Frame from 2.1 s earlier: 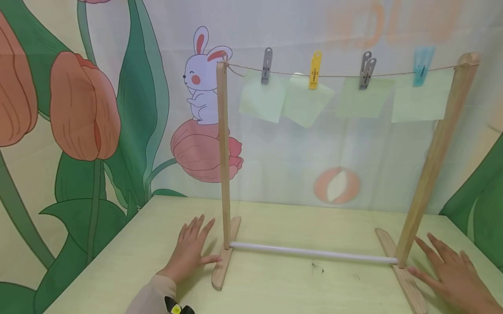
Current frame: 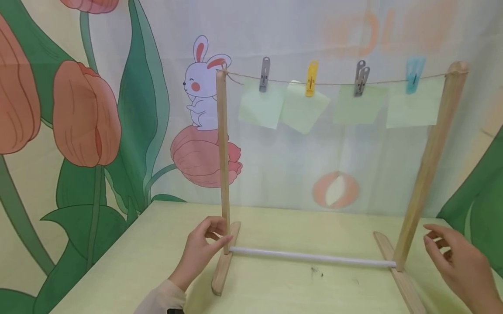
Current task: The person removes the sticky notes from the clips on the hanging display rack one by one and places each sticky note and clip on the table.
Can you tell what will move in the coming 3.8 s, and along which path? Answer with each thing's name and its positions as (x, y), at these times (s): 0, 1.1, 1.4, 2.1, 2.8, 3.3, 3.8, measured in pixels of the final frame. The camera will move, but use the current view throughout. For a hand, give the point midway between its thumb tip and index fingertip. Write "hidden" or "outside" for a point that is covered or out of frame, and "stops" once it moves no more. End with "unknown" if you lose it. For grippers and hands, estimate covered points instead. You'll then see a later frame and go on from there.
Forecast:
left hand: (232, 223) (239, 187) (244, 177) (260, 152) (266, 133) (261, 128) (260, 129)
right hand: (410, 227) (389, 190) (379, 176) (348, 131) (304, 91) (275, 69) (264, 74)

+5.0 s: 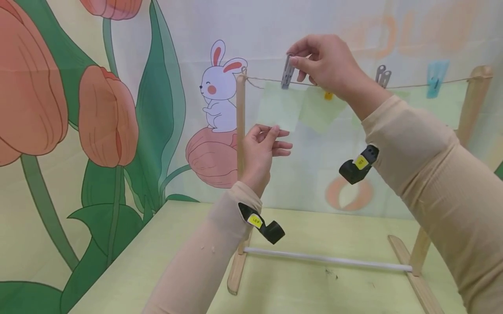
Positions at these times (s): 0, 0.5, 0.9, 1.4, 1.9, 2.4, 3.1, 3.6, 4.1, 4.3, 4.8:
light green sticky note: (279, 107) (278, 112) (270, 118) (256, 118) (265, 134) (278, 159) (284, 194) (285, 215) (289, 238) (289, 244) (295, 263)
gray clothespin: (288, 72) (293, 68) (297, 64) (301, 66) (310, 90) (333, 126) (347, 165) (358, 190) (370, 211) (374, 223) (377, 248)
left hand: (277, 131) (275, 135) (268, 137) (254, 139) (256, 152) (263, 174) (268, 202) (269, 219) (272, 237) (273, 244) (278, 260)
right hand: (287, 68) (294, 64) (298, 60) (302, 62) (308, 83) (324, 115) (338, 153) (348, 177) (360, 195) (362, 205) (364, 230)

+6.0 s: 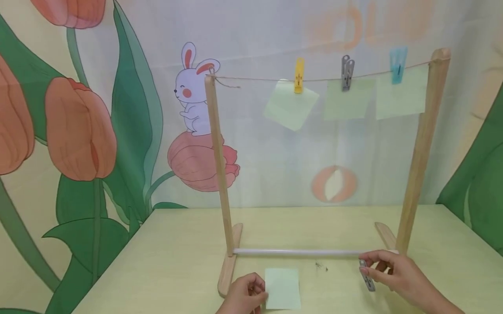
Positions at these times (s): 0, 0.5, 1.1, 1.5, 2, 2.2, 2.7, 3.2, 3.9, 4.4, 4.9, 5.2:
gray clothespin: (367, 276) (370, 282) (368, 282) (369, 285) (371, 287) (372, 288) (374, 295) stops
left hand: (267, 283) (265, 281) (264, 279) (263, 278) (263, 279) (263, 278) (264, 273) (258, 252) (258, 224) (267, 201) (273, 178) (274, 168)
right hand: (351, 255) (353, 266) (353, 275) (353, 279) (354, 282) (354, 279) (356, 270) (358, 253) (352, 215) (347, 187) (338, 159) (332, 147)

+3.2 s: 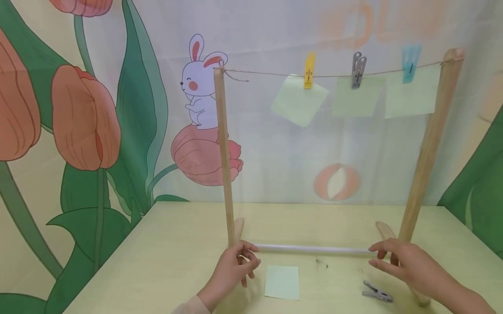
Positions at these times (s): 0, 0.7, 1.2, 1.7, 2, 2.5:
left hand: (260, 248) (262, 219) (271, 197) (279, 174) (280, 164) (287, 147)
right hand: (360, 252) (355, 213) (352, 185) (345, 157) (340, 145) (330, 101)

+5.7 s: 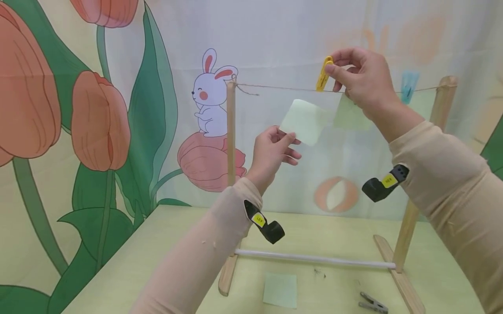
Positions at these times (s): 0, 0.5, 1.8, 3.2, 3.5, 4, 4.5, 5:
light green sticky note: (304, 122) (298, 126) (300, 148) (297, 181) (298, 190) (300, 203) (301, 221) (294, 238)
yellow clothespin: (324, 74) (327, 75) (333, 103) (341, 157) (342, 171) (345, 192) (344, 212) (344, 227)
left hand: (292, 137) (285, 139) (281, 155) (279, 181) (280, 187) (282, 199) (282, 214) (277, 230)
right hand: (320, 74) (323, 74) (326, 101) (332, 151) (333, 164) (335, 184) (334, 200) (334, 214)

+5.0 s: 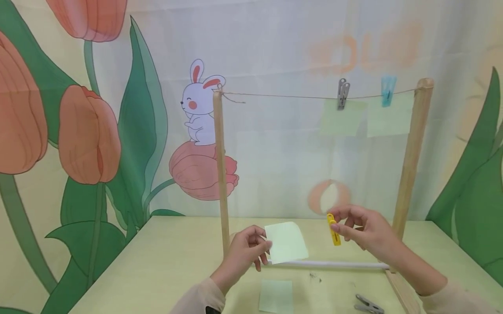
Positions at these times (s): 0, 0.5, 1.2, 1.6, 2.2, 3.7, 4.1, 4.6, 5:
light green sticky note: (286, 242) (282, 259) (279, 276) (277, 289) (273, 292) stops
yellow clothespin: (334, 229) (334, 245) (335, 267) (337, 277) (341, 286) (342, 293) stops
left hand: (269, 235) (267, 248) (264, 264) (263, 272) (260, 277) stops
right hand: (323, 217) (325, 231) (325, 249) (325, 257) (327, 266) (329, 286) (329, 287) stops

